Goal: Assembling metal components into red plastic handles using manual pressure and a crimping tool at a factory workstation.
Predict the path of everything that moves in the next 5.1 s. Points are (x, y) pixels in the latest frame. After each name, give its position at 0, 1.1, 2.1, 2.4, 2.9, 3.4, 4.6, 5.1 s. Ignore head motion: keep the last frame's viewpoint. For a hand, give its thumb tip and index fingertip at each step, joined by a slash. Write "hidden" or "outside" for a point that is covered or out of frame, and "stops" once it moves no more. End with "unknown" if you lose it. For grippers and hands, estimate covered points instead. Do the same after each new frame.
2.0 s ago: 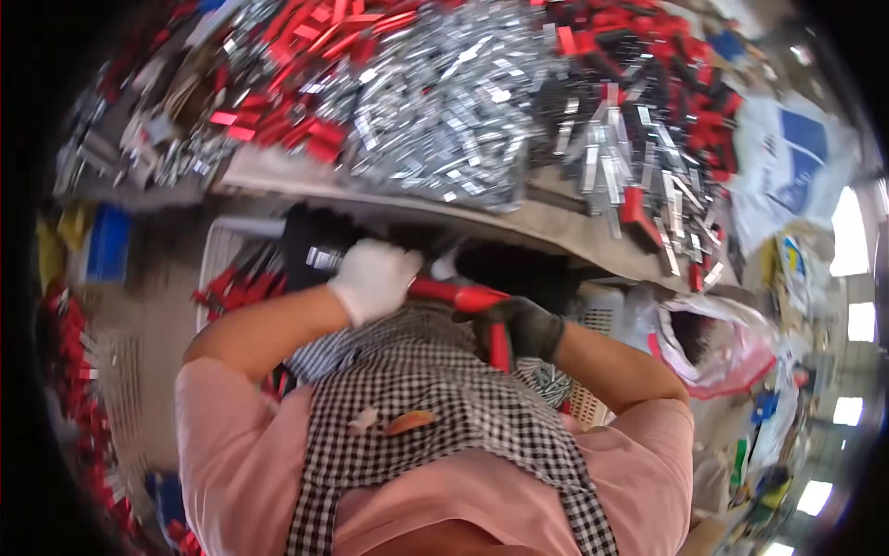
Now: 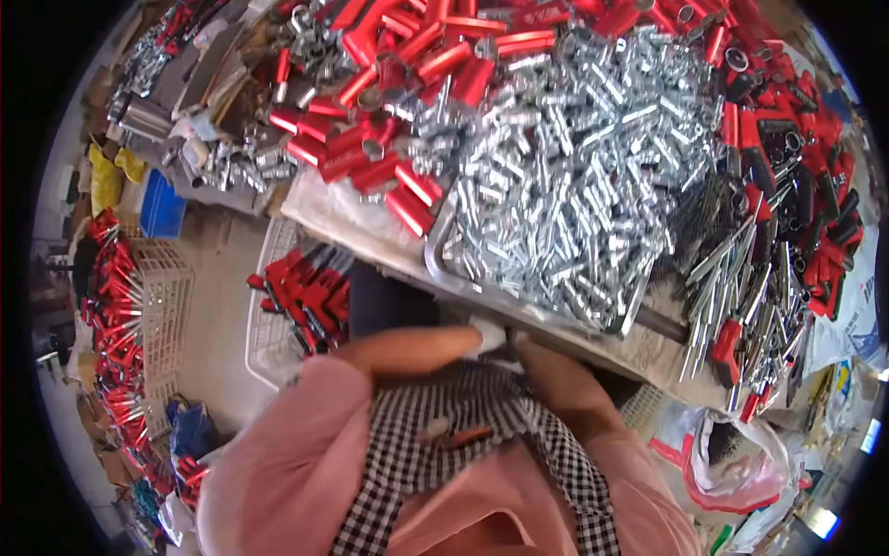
assembled red-handled nail gun: hidden (519, 345) (321, 355) (333, 342) hidden hidden hidden hidden
steel piston rod: hidden hidden hidden hidden hidden hidden (635, 337) (597, 344)
left hand: (507, 325)/(508, 319) (447, 285)/(461, 278) (298, 348)/(308, 350) (324, 360)/(321, 360) (364, 306)/(374, 298) (525, 371)/(536, 371) (327, 69)/(319, 70) (317, 31)/(312, 34)
right hand: (490, 307)/(497, 278) (557, 397)/(531, 380) (447, 331)/(442, 336) (446, 356)/(442, 343) (665, 300)/(676, 277) (702, 254)/(699, 239) (658, 329)/(619, 329) (599, 355)/(583, 327)

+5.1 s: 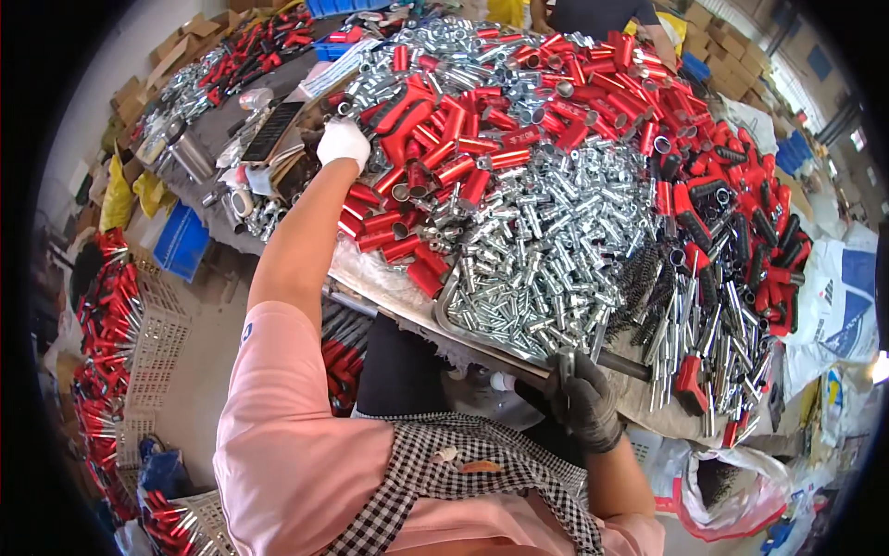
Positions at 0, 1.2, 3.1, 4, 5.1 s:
steel piston rod: (567, 371) hidden (567, 347) (482, 394) (573, 386)
left hand: (350, 130)/(345, 131) (633, 277)/(636, 263) (526, 250)/(545, 207) (490, 417)/(494, 399) (538, 185)/(507, 160)
right hand: (569, 377)/(555, 361) (553, 463)/(544, 428) (565, 375)/(554, 359) (485, 429)/(499, 368) (578, 413)/(581, 388)

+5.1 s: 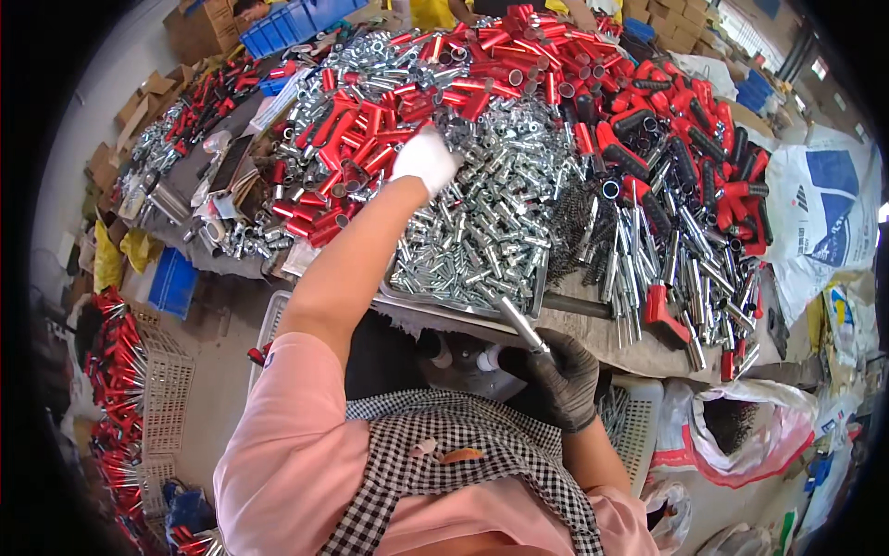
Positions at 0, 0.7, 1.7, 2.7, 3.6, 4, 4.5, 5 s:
steel piston rod: (525, 331) (524, 354) (542, 325) (489, 377) (518, 356) (498, 365) (490, 384) (470, 401)
steel barrel tube: hidden (493, 341) hidden (447, 362) (483, 329) (473, 350) (469, 376) (446, 389)
left hand: (462, 155)/(435, 141) (483, 357)/(504, 334) (693, 250)/(678, 233) (419, 343)/(432, 347) (447, 265)/(459, 241) (476, 328)/(479, 332) (460, 357)/(458, 360) (446, 405)/(447, 378)
right hand: (534, 358)/(536, 334) (505, 370)/(520, 321) (529, 327)/(536, 308) (472, 396)/(484, 358) (497, 366)/(500, 341) (477, 383)/(480, 357) (467, 399)/(480, 364) (462, 404)/(458, 372)

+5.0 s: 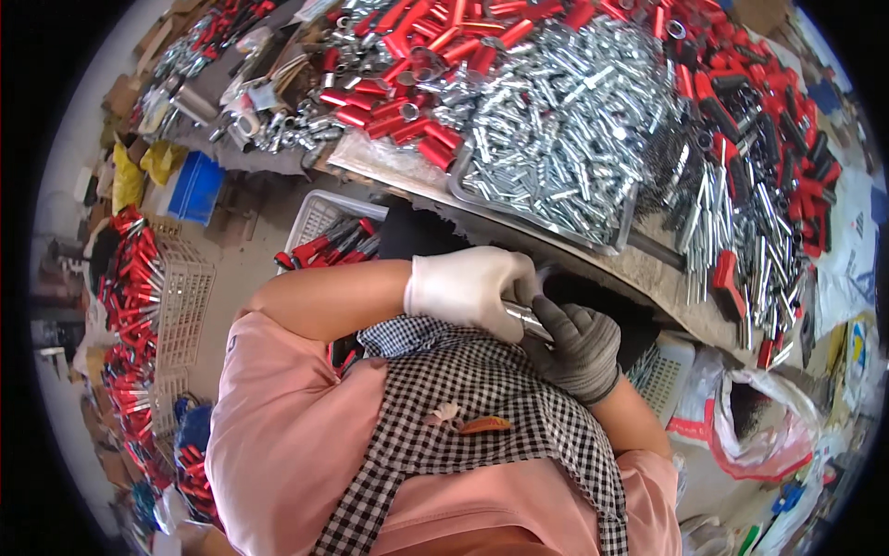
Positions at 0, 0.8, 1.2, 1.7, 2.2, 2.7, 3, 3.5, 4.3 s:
steel piston rod: (542, 334) (532, 286) (522, 289) (503, 278) (532, 302) (549, 297) (541, 283) (495, 337) hidden
steel barrel tube: (517, 316) (494, 261) (493, 275) (476, 250) (500, 256) (536, 269) (534, 264) (505, 309) hidden
red metal sleeve: hidden (355, 220) (356, 219) (358, 218) (451, 209) (519, 224) (539, 220) (524, 256) (562, 295)
left hand: (517, 336)/(517, 303) (352, 222)/(354, 215) (353, 235)/(346, 235) (341, 223)/(336, 198) (455, 246)/(448, 154) (508, 214)/(515, 184) (538, 214)/(556, 189) (537, 284)/(545, 275) (554, 311)/(552, 290)
right hand: (527, 335)/(535, 298) (521, 306)/(524, 269) (515, 305)/(520, 276) (495, 290)/(497, 274) (530, 324)/(518, 284) (550, 318)/(527, 287) (531, 306)/(504, 279) (677, 189)/(696, 193) (595, 310)/(610, 261)

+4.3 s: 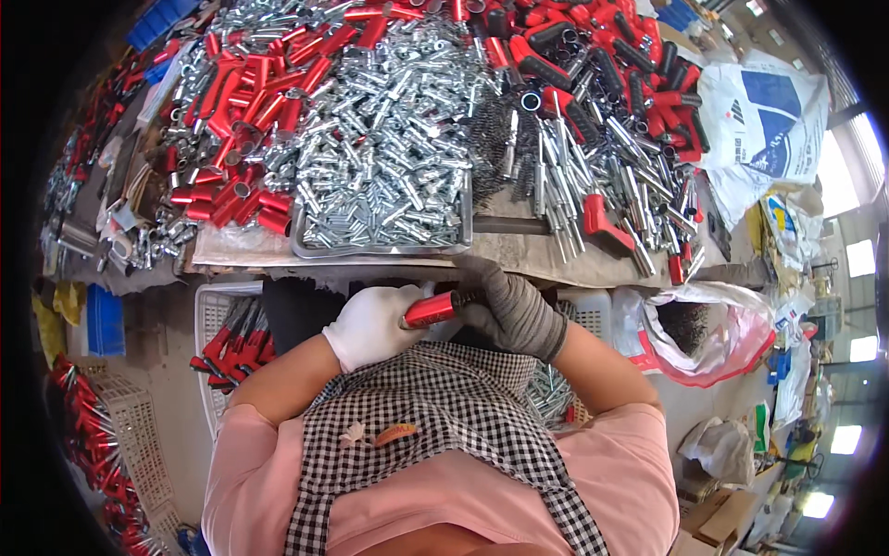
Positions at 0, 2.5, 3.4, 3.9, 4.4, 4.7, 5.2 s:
steel barrel tube: hidden (297, 298) (287, 257) (335, 281) (332, 303) (331, 305) (270, 314)
red metal sleeve: (432, 310) (404, 312) (330, 288) hidden hidden hidden hidden
red plastic pistol handle: hidden (469, 331) (390, 328) (302, 377) (296, 392) (294, 393) hidden
small steel nozzle: hidden hidden hidden hidden hidden (395, 151) (267, 305)
left hand: (430, 328)/(421, 309) (373, 315)/(364, 305) (271, 234)/(260, 204) (335, 299)/(353, 301) (335, 328)/(353, 322) (333, 322)/(352, 315) (289, 322)/(277, 278)
right hand: (466, 312)/(460, 262) (453, 344)/(436, 324) (377, 367)/(365, 291) (387, 180)/(395, 147) (399, 161)/(401, 150) (379, 157)/(387, 146) (263, 307)/(241, 299)

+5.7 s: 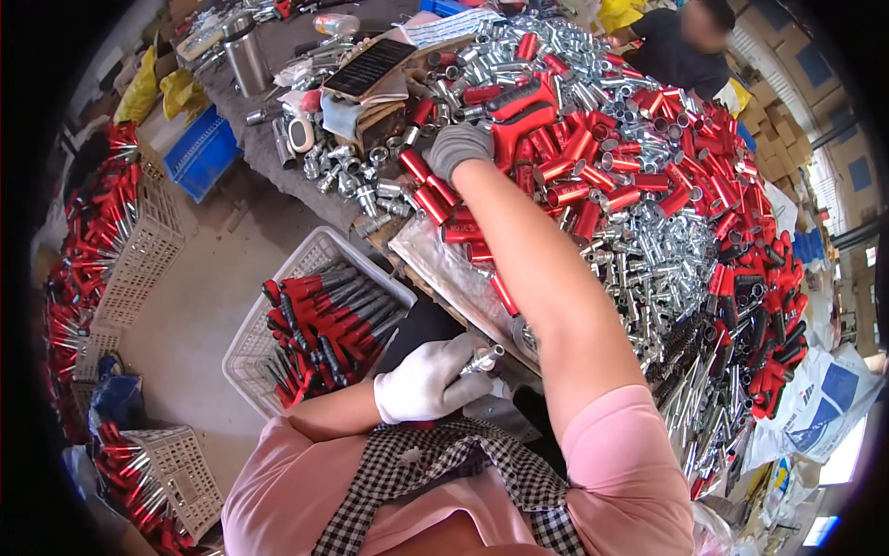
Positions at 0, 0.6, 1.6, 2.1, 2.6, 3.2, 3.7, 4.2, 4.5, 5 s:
steel barrel tube: (475, 367) (475, 373) (524, 406) (520, 442) (519, 445) (527, 446) (520, 440) stops
red plastic pistol handle: hidden hidden (436, 442) hidden hidden hidden hidden hidden hidden (424, 422)
small steel nozzle: (493, 354) (495, 362) (560, 399) (580, 450) (577, 456) (567, 451) (562, 446) (565, 438) (573, 444) (580, 444)
steel threaded collar: hidden hidden (595, 416) (559, 446) (556, 454) (550, 449) (545, 444) (546, 438) (550, 443) (556, 441)
left hand: (487, 381)/(482, 362) (487, 390)/(484, 370) (515, 429)/(526, 402) (524, 467)/(529, 444) (529, 476)/(537, 443) (535, 475)/(553, 442) (524, 464)/(546, 438) (531, 462)/(548, 433) (531, 468)/(531, 441) (523, 457)/(532, 432)
right hand: (430, 150)/(450, 145) (426, 140)/(444, 134) (589, 430)/(598, 399) (546, 468)/(566, 428) (582, 454)/(580, 436) (658, 438)/(659, 418) (551, 446)/(547, 417) (558, 440)/(563, 409) (552, 464)/(561, 437) (552, 464)/(572, 423)

